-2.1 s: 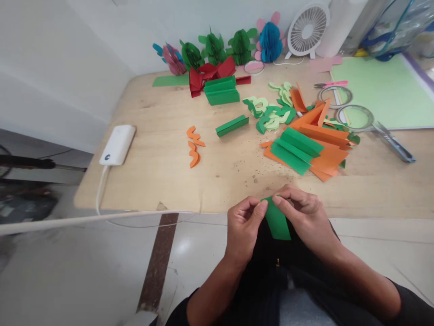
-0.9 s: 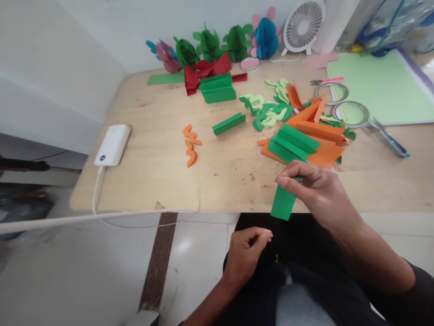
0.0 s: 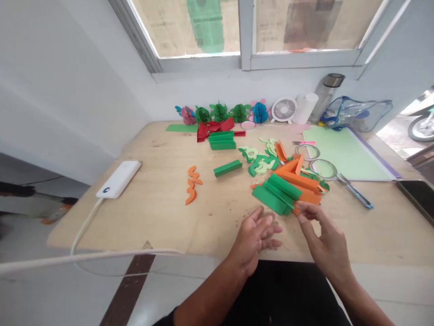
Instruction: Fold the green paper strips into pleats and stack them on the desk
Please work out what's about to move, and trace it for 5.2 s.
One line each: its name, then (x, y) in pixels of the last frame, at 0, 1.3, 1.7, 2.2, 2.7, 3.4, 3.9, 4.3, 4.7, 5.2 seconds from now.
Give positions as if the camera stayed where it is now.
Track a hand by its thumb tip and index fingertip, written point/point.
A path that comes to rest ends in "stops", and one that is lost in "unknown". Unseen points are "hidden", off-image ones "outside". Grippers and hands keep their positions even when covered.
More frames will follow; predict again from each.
green paper strip: (279, 199) (244, 215) (248, 221) (248, 224) (247, 224) (254, 224) (267, 231) (268, 228) (267, 227) (264, 228)
folded green paper strip: (228, 168) (244, 213) (247, 218) (247, 221) (246, 221) (217, 213) stops
left hand: (275, 212)/(269, 205) (227, 222)/(234, 220) (227, 226)/(233, 221) (221, 226)/(228, 219) (223, 233)/(223, 224) (193, 216)/(195, 211) (250, 236)/(257, 232) (253, 238)/(259, 227) (268, 255)/(269, 235) (270, 256)/(269, 233)
right hand: (300, 214)/(297, 208) (270, 220)/(266, 209) (267, 227)/(267, 232) (270, 230)/(268, 232) (269, 229)/(269, 233) (277, 231)/(276, 235) (291, 246)/(288, 246) (281, 232)/(281, 231) (279, 230)/(279, 229) (277, 227)/(277, 225)

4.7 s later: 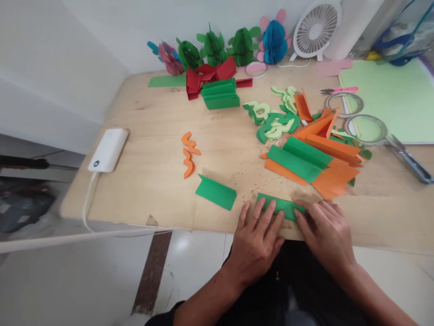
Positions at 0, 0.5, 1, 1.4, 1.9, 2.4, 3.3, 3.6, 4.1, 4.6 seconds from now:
left hand: (280, 236)/(283, 214) (282, 236)/(283, 212) (282, 237)/(283, 212) (283, 236)/(283, 212) (286, 240)/(284, 211) (287, 241)/(285, 212) (283, 238)/(284, 212) (284, 238)/(285, 212) (257, 228)/(257, 204) (217, 205)/(222, 182)
right hand: (297, 211)/(296, 209) (294, 208)/(294, 204) (294, 207)/(294, 206) (293, 207)/(293, 206) (294, 206)/(293, 205) (295, 241)/(286, 227) (309, 243)/(303, 225) (299, 242)/(293, 221) (299, 242)/(291, 222) (286, 211)/(290, 208)

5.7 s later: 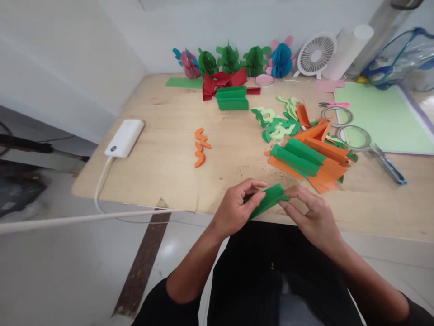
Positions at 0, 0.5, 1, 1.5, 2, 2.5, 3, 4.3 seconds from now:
green paper strip: (267, 202) (282, 192) (279, 197) (277, 196) (273, 194) (270, 193) (273, 196) (275, 196)
folded green paper strip: (266, 198) (282, 191) (280, 197) hidden hidden hidden hidden hidden
left hand: (263, 193)/(267, 189) (281, 232)/(282, 211) (277, 227)/(281, 211) (280, 228)/(283, 210) (279, 226)/(282, 208) (272, 224)/(275, 205) stops
right hand: (282, 202)/(281, 203) (294, 202)/(299, 203) (295, 207)/(297, 211) (290, 201)/(289, 195) (288, 205)/(282, 195) (280, 202)/(273, 192) (279, 205)/(273, 195) (278, 192)/(278, 193)

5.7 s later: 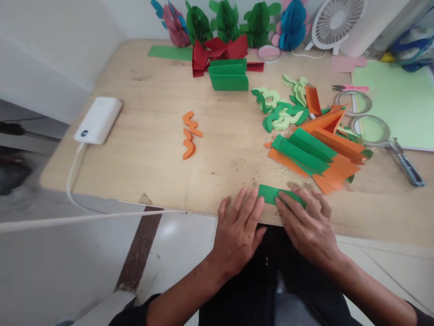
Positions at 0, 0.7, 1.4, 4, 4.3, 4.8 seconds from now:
stack of pleated green paper: (229, 75) (229, 75) (229, 75) (232, 109) (233, 126) (239, 149)
folded red paper strip: (255, 67) (255, 67) (255, 67) (246, 88) (245, 95) (247, 100)
left hand: (264, 225)/(263, 200) (269, 227)/(271, 203) (279, 228)/(283, 208) (228, 113)/(226, 103) (224, 142)/(236, 121) (231, 145)/(234, 128)
right hand: (286, 216)/(274, 203) (315, 230)/(308, 214) (298, 191)/(302, 198) (287, 197)/(279, 192) stops

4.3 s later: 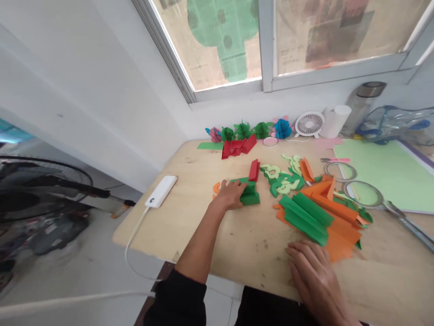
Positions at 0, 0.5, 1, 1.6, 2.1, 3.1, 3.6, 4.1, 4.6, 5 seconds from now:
green paper strip: hidden hidden hidden (273, 294) (271, 296) (300, 263) (309, 263) (302, 261) stops
stack of pleated green paper: (247, 192) (251, 212) stops
wide pleated green paper: hidden hidden (249, 199) (270, 229) (276, 231) (264, 232) (256, 233) stops
left hand: (240, 206)/(249, 188) (245, 210)/(247, 197) (244, 199)/(245, 203) (252, 243)/(256, 241) (262, 240)/(265, 238) (258, 255)/(269, 240) (291, 265)/(299, 261) (306, 295)/(313, 280) (315, 305)/(313, 274) (314, 303)/(311, 274)
right hand: (294, 264)/(286, 254) (294, 262)/(286, 253) (294, 261)/(287, 253) (294, 258)/(288, 252) (286, 281)/(276, 265) (315, 270)/(315, 271) (340, 273)/(333, 260) (322, 290)/(310, 275) (335, 285)/(326, 260) (325, 268)/(318, 254)

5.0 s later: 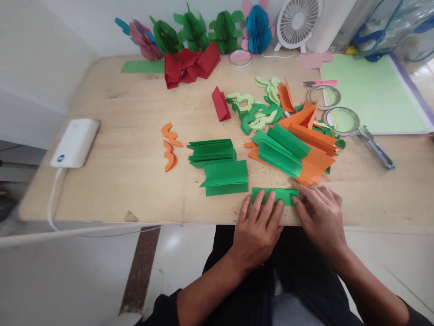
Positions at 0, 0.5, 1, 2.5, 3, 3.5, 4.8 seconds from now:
left hand: (282, 225)/(282, 204) (281, 224)/(281, 202) (281, 224)/(284, 203) (279, 222)/(284, 201) (279, 221)/(284, 202) (278, 221)/(284, 202) (251, 227)/(249, 202)
right hand: (296, 198)/(291, 187) (293, 193)/(289, 182) (292, 191)/(289, 181) (291, 190)/(285, 182) (294, 216)/(287, 204) (300, 222)/(293, 207) (283, 201)/(283, 190)

